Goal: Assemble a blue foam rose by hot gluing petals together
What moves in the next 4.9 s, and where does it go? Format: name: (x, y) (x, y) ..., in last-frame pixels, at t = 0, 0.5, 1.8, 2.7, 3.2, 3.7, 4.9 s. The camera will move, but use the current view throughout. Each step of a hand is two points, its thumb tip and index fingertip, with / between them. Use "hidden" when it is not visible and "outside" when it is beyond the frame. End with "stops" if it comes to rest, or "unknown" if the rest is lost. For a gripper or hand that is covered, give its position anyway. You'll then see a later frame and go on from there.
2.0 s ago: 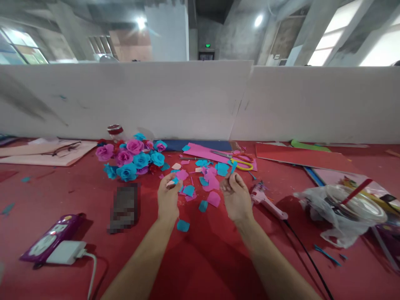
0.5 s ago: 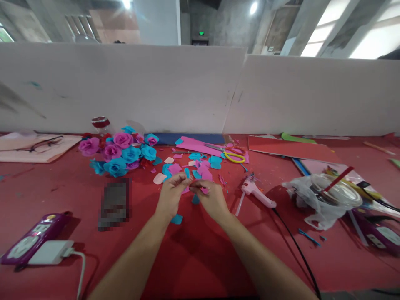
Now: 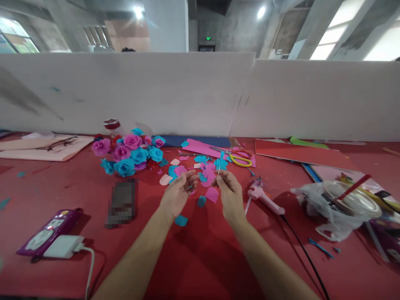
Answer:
blue rolled rose bud on a thin stick: (221, 160) (218, 165) (208, 168) (178, 165) (183, 171) (183, 169) (174, 170)
left hand: (186, 173)/(193, 174) (189, 174)/(200, 172) (196, 182)/(199, 179) (182, 172)/(180, 176) (194, 183)/(192, 183) (189, 177)/(190, 180) (180, 180)/(179, 177)
right hand: (218, 177)/(217, 175) (212, 180)/(213, 180) (207, 184)/(207, 184) (205, 191)/(207, 199) (269, 205)/(264, 194) unknown

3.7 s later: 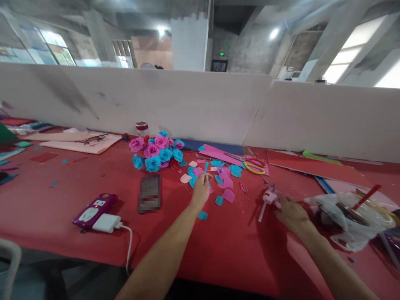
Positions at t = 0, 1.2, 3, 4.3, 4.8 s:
blue rolled rose bud on a thin stick: (206, 168) (197, 169) (226, 167) hidden (227, 200)
blue foam petal: hidden hidden hidden (245, 196) (245, 215)
left hand: (211, 175)/(212, 179) (201, 178)/(200, 175) (226, 170)/(224, 174) (239, 194)/(232, 196) (240, 214)/(234, 214)

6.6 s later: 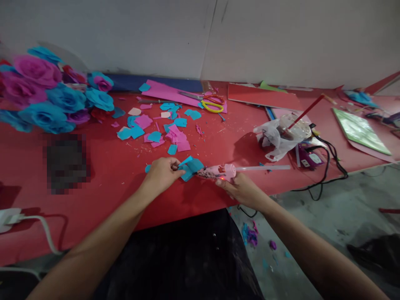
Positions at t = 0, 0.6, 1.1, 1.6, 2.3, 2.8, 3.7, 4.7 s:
pink hot glue gun: (223, 172) (227, 170) (231, 171) (233, 178) (225, 134) (230, 132) stops
blue rolled rose bud on a thin stick: (184, 163) (183, 164) (184, 162) (183, 162) (166, 151) (157, 141) (165, 127) (170, 127)
blue foam petal: (192, 168) (191, 169) (192, 169) (192, 170) (175, 156) (168, 155) (178, 141) (182, 124)
left hand: (184, 172)/(182, 171) (184, 172)/(180, 173) (184, 172)/(181, 171) (184, 172)/(181, 171) (169, 157)/(171, 155) (164, 153)/(164, 151) (170, 133)/(168, 132) (173, 135)/(171, 132)
right hand: (215, 180)/(221, 191) (218, 176)/(231, 190) (223, 178)/(221, 177) (243, 173)/(239, 174) (219, 132)/(214, 123) (165, 142)/(157, 140) (178, 133)/(179, 136) (187, 119)/(186, 123)

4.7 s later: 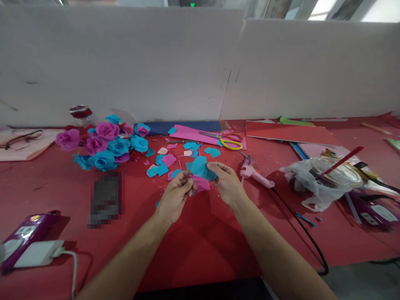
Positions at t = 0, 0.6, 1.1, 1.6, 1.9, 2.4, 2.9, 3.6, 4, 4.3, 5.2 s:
blue rolled rose bud on a thin stick: (192, 171) (195, 168) (198, 170) (200, 172) (202, 173) (201, 173) (200, 174) (200, 176) (196, 171) stops
blue foam petal: (203, 169) (203, 169) (205, 169) (207, 170) (207, 173) (206, 173) (206, 174) (204, 178) (204, 174) (203, 173) (202, 176)
left hand: (195, 180)/(193, 176) (194, 178)/(192, 175) (195, 180)/(196, 176) (199, 181)/(198, 177) (199, 182)/(200, 180) (197, 183)/(198, 180) (199, 182)/(198, 180) (198, 183)/(197, 185) (195, 179)/(192, 182) (195, 178)/(192, 185) (194, 179)/(190, 181)
right hand: (208, 165)/(207, 167) (208, 165)/(207, 169) (204, 170)/(203, 170) (206, 172)/(205, 173) (207, 172)/(203, 172) (205, 172)/(203, 174) (203, 174)/(203, 174) (204, 174)/(202, 173) (208, 170)/(206, 167) stops

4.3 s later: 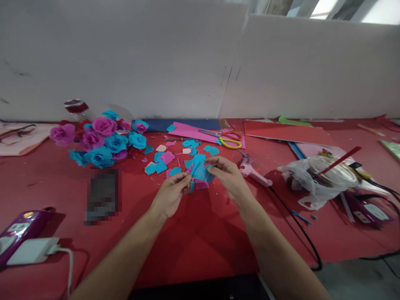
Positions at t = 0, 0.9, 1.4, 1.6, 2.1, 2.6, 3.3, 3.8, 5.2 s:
left hand: (194, 175)/(191, 183) (192, 177)/(189, 179) (192, 177)/(189, 180) (192, 177)/(189, 180) (194, 179)/(189, 179) (194, 176)/(189, 181) (189, 173)/(187, 173) (192, 170)/(188, 176) (191, 176)/(193, 171)

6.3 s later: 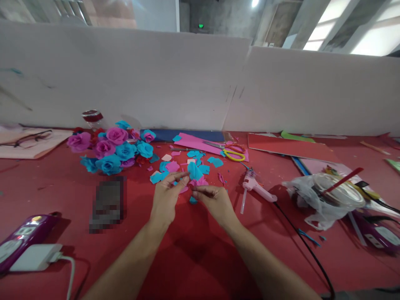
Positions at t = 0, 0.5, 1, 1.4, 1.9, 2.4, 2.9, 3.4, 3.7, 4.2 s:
blue rolled rose bud on a thin stick: (191, 172) (189, 175) (185, 175) (189, 179) (193, 179) (180, 173) (194, 177) (198, 178) stops
blue foam petal: (196, 171) (193, 175) (191, 175) (199, 179) (203, 185) (203, 183) (208, 180) stops
left hand: (190, 178)/(189, 175) (191, 180)/(192, 180) (189, 181)/(186, 181) (193, 188)/(194, 188) (197, 187)/(198, 187) (188, 179)/(185, 178) (195, 185)/(196, 181) (197, 185)/(195, 179) (198, 185)/(196, 187) (199, 185)/(199, 185)
right hand: (193, 193)/(191, 189) (199, 195)/(190, 198) (194, 197)/(188, 198) (213, 180)/(206, 182) (208, 180)/(206, 181) (209, 181)/(206, 181) (215, 174)/(212, 176) (212, 176)/(211, 177) stops

